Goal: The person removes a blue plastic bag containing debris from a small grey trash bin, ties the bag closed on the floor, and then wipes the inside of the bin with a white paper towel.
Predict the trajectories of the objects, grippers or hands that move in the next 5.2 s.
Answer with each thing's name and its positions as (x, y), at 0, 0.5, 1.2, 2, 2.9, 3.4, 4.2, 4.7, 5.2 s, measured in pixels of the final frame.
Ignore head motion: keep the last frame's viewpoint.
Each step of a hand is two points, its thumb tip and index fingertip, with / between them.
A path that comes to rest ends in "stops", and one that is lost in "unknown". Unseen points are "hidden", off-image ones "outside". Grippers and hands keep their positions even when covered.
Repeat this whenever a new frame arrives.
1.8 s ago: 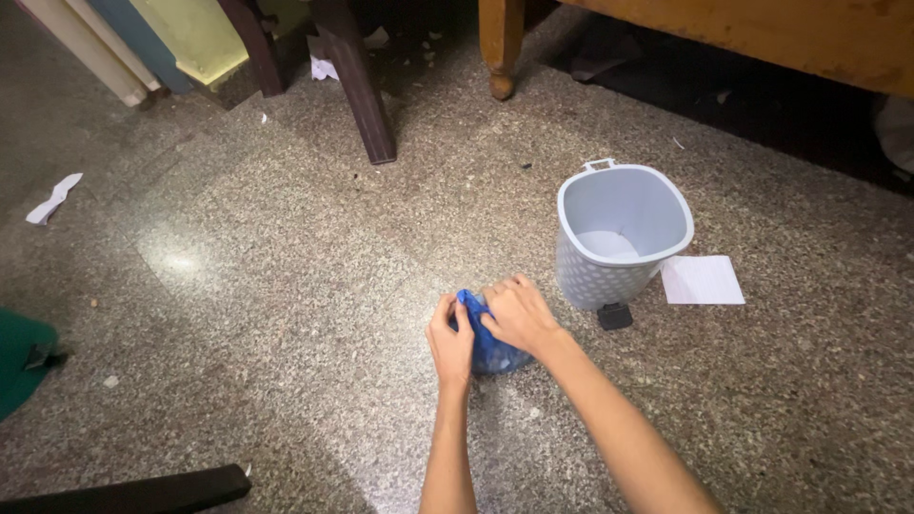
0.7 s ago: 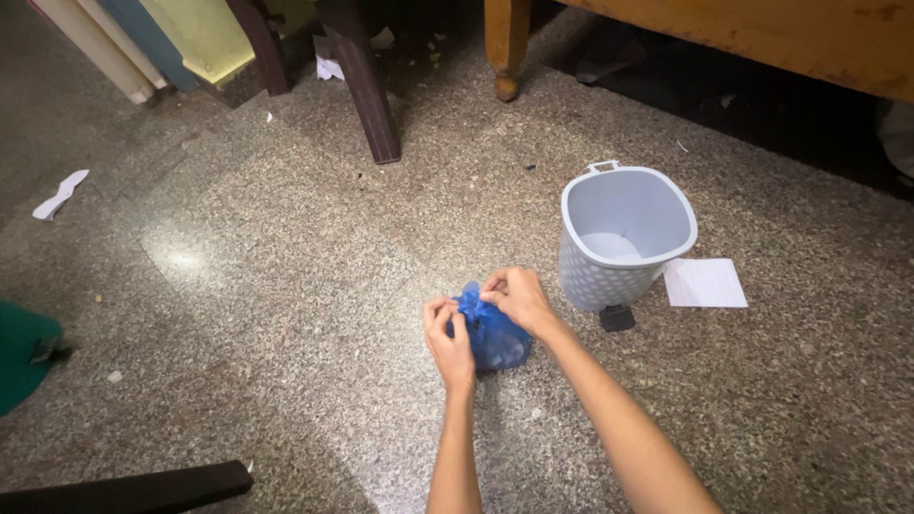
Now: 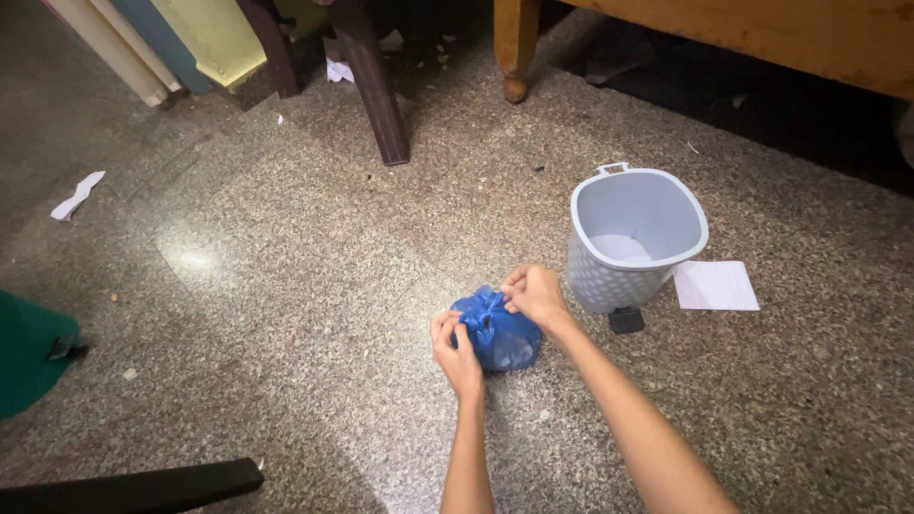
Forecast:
filled blue plastic bag: (498, 333) (496, 336) (492, 337) (495, 334) (486, 341) stops
left hand: (461, 324)/(465, 322) (471, 338)/(463, 317) (480, 329)/(464, 330) (474, 329)/(456, 345) (462, 340)/(456, 326) (454, 342)/(452, 335) (450, 325)/(441, 325) (440, 329)/(446, 329) (447, 326)/(460, 332)
right hand: (504, 287)/(506, 288) (504, 300)/(500, 292) (488, 309)/(487, 293) (524, 291)/(526, 290) (497, 317)/(510, 316) (517, 314)/(535, 312) (514, 311)/(519, 313) (510, 308)/(505, 311) (500, 322)/(504, 336)

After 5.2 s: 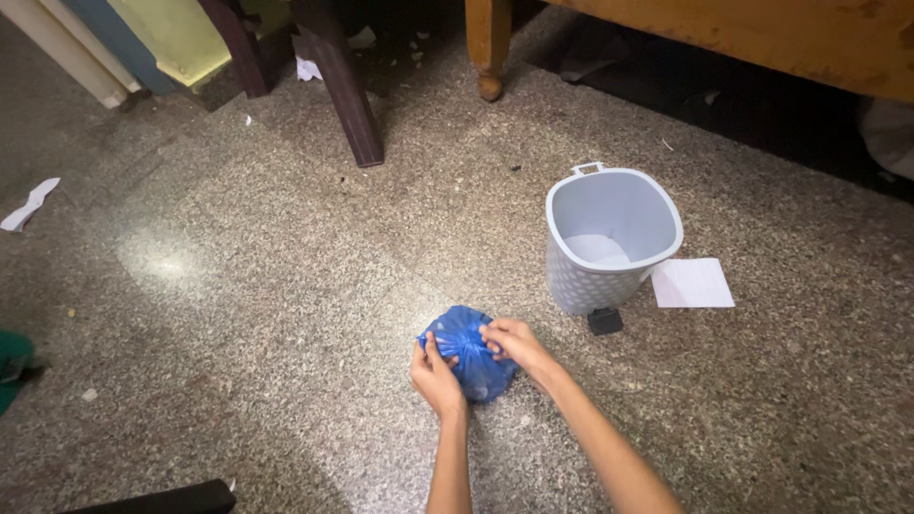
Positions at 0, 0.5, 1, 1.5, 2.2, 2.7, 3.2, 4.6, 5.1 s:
left hand: (428, 334)/(441, 339) (420, 336)/(437, 344) (412, 350)/(421, 354) (414, 338)/(418, 342) (418, 328)/(442, 331) (454, 328)/(448, 318) (452, 328)/(455, 328) (433, 316)/(442, 322) (421, 354)/(432, 348)
right hand: (482, 328)/(487, 342) (487, 332)/(500, 352) (486, 336)/(498, 348) (485, 325)/(499, 346) (484, 314)/(466, 309) (470, 329)/(466, 307) (470, 328)/(466, 308) (489, 361)/(492, 346) (517, 316)/(525, 316)

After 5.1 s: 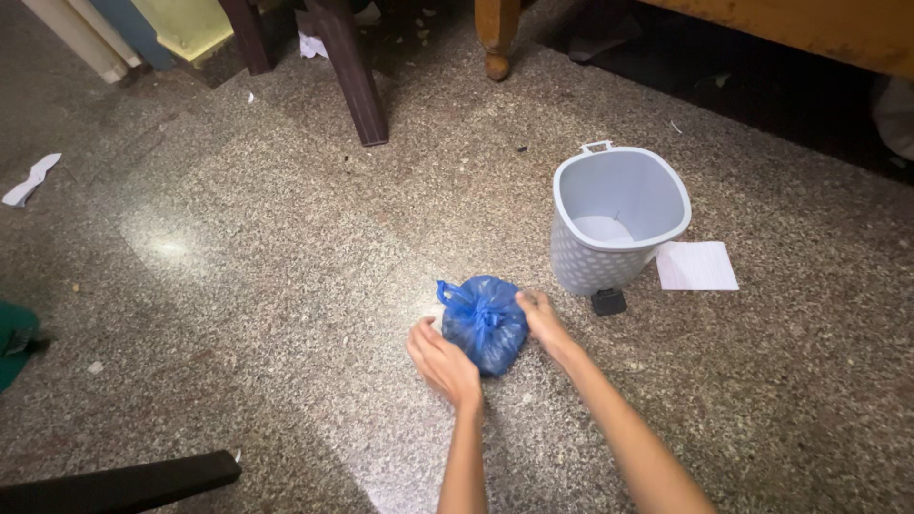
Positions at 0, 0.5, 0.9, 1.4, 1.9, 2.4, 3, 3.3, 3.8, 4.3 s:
filled blue plastic bag: (484, 324) (478, 325) (485, 326) (481, 328) (472, 326) (465, 329) (460, 325) (462, 332) (453, 337) (453, 337)
left hand: (425, 330)/(436, 325) (433, 334)/(434, 313) (440, 326)/(439, 308) (475, 340)/(459, 317) (465, 333)/(457, 327) (455, 329)/(453, 328) (453, 312)/(439, 293) (470, 298)/(456, 277) (538, 306)/(526, 290) (630, 306)/(620, 290)
right hand: (521, 295)/(528, 295) (502, 291)/(501, 287) (518, 280)/(503, 289) (507, 314)/(508, 295) (489, 328)/(490, 304) (488, 331)/(479, 305) (486, 319)/(478, 295) (501, 312)/(493, 292) (573, 309)/(572, 304) (634, 309)/(642, 296)

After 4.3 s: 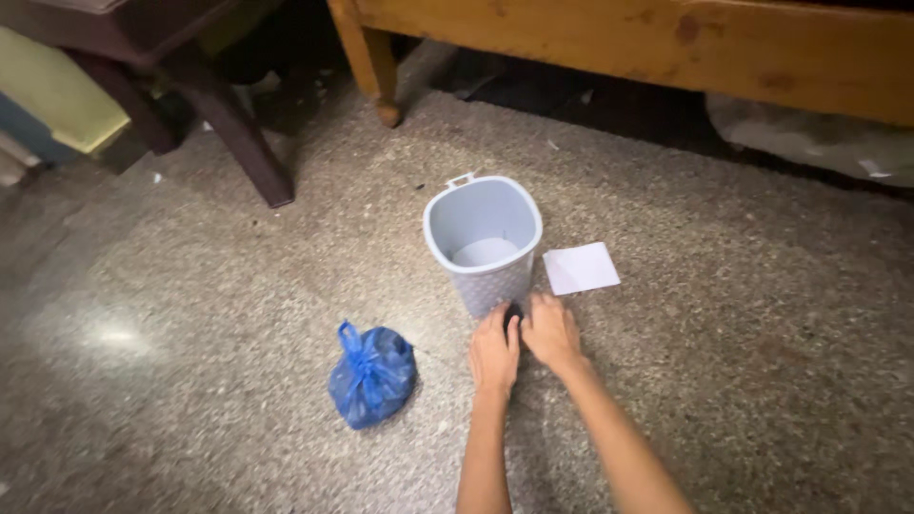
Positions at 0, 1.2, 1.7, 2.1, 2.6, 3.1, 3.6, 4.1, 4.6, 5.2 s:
small grey trash bin: (484, 244) (484, 244) (484, 244) (484, 244) (438, 232) (425, 233) (439, 264) stops
white paper towel: (581, 268) (545, 278) (521, 291) (526, 318) (513, 295) (476, 157) (432, 298) (431, 292) (430, 290) (443, 292)
left hand: (514, 317)/(506, 304) (521, 319)/(510, 296) (446, 329)/(447, 323) (406, 273)/(401, 277) (424, 256)/(400, 247) (407, 270)/(373, 247) (392, 282)/(376, 254) (391, 275)/(378, 247) stops
right hand: (528, 318)/(535, 304) (526, 321)/(523, 300) (511, 308)/(534, 291) (530, 333)/(567, 303) (515, 311)/(529, 307) (489, 185)/(496, 184) (461, 297)/(447, 299) (453, 300)/(448, 297) (447, 298)/(416, 286) (463, 305)/(441, 300)

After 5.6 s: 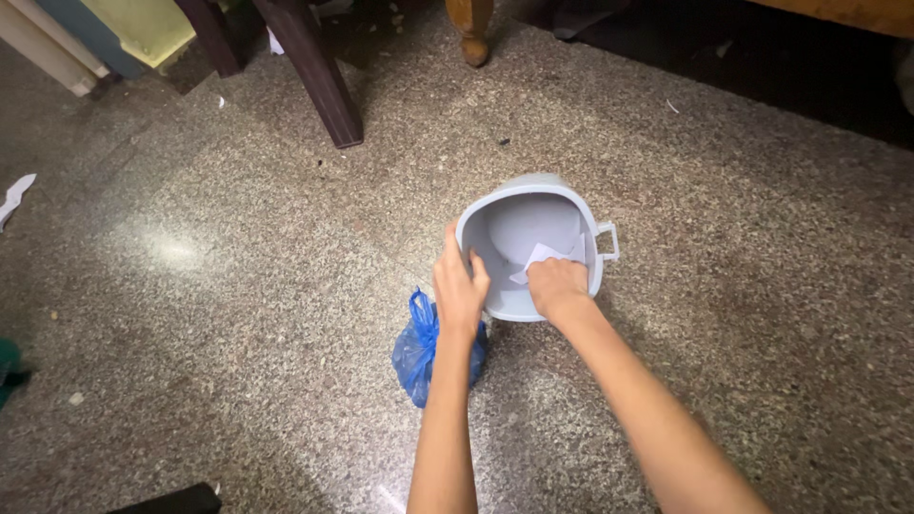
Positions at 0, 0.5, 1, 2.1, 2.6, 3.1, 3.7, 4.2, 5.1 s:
small grey trash bin: (528, 248) (517, 245) (516, 246) (532, 237) (564, 220) (566, 179) (564, 178) (570, 186) (589, 205)
white paper towel: (546, 260) (524, 276) (534, 266) (544, 269) (557, 264) (562, 221) hidden hidden (591, 184)
left hand: (471, 252)/(461, 215) (462, 251)/(448, 214) (461, 255)/(442, 220) (477, 248)/(461, 209) (509, 220)/(497, 179) (512, 184)/(503, 149) (529, 184)/(490, 145) (528, 187)/(502, 148) (544, 197)/(528, 160)
right hand: (542, 282)/(535, 281) (530, 278)/(513, 282) (533, 282)/(526, 284) (547, 279)/(547, 278) (571, 271)/(572, 270) (573, 217)/(560, 220) (568, 210)/(574, 205) (576, 219)/(577, 212) (608, 174)/(606, 157)

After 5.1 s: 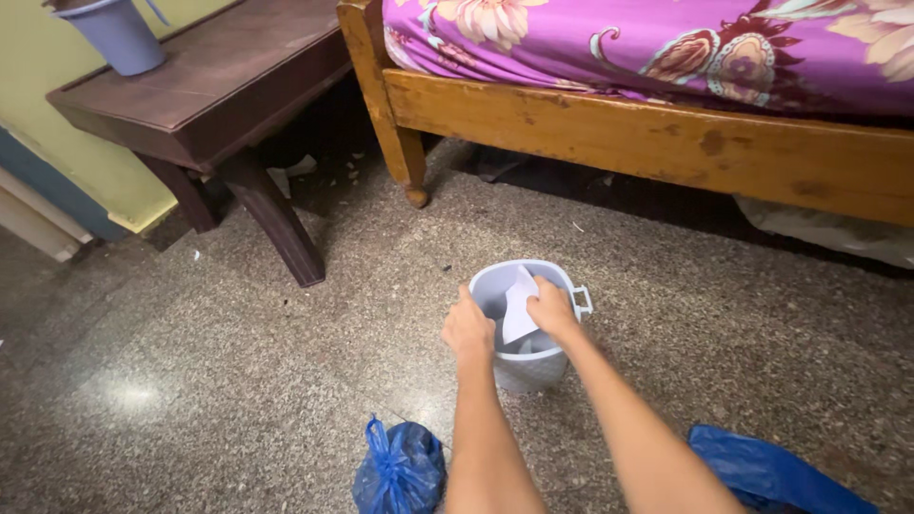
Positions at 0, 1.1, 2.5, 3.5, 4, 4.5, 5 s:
small grey trash bin: (524, 323) (520, 326) (516, 336) (511, 328) (506, 334) (488, 334) (484, 332)
white paper towel: (521, 306) (510, 357) (509, 300) (501, 276) (498, 284) (518, 287) (520, 297)
left hand: (483, 322)/(465, 293) (483, 336)/(457, 302) (469, 319)/(460, 314) (464, 315)/(458, 312) (456, 326)/(451, 318) (440, 337)/(433, 335) (437, 336)/(431, 333)
right hand: (533, 296)/(530, 282) (529, 363)/(504, 353) (532, 311)/(526, 304) (535, 287)/(508, 259) (520, 307)/(480, 284) (536, 304)/(503, 284) (533, 333)/(527, 330)

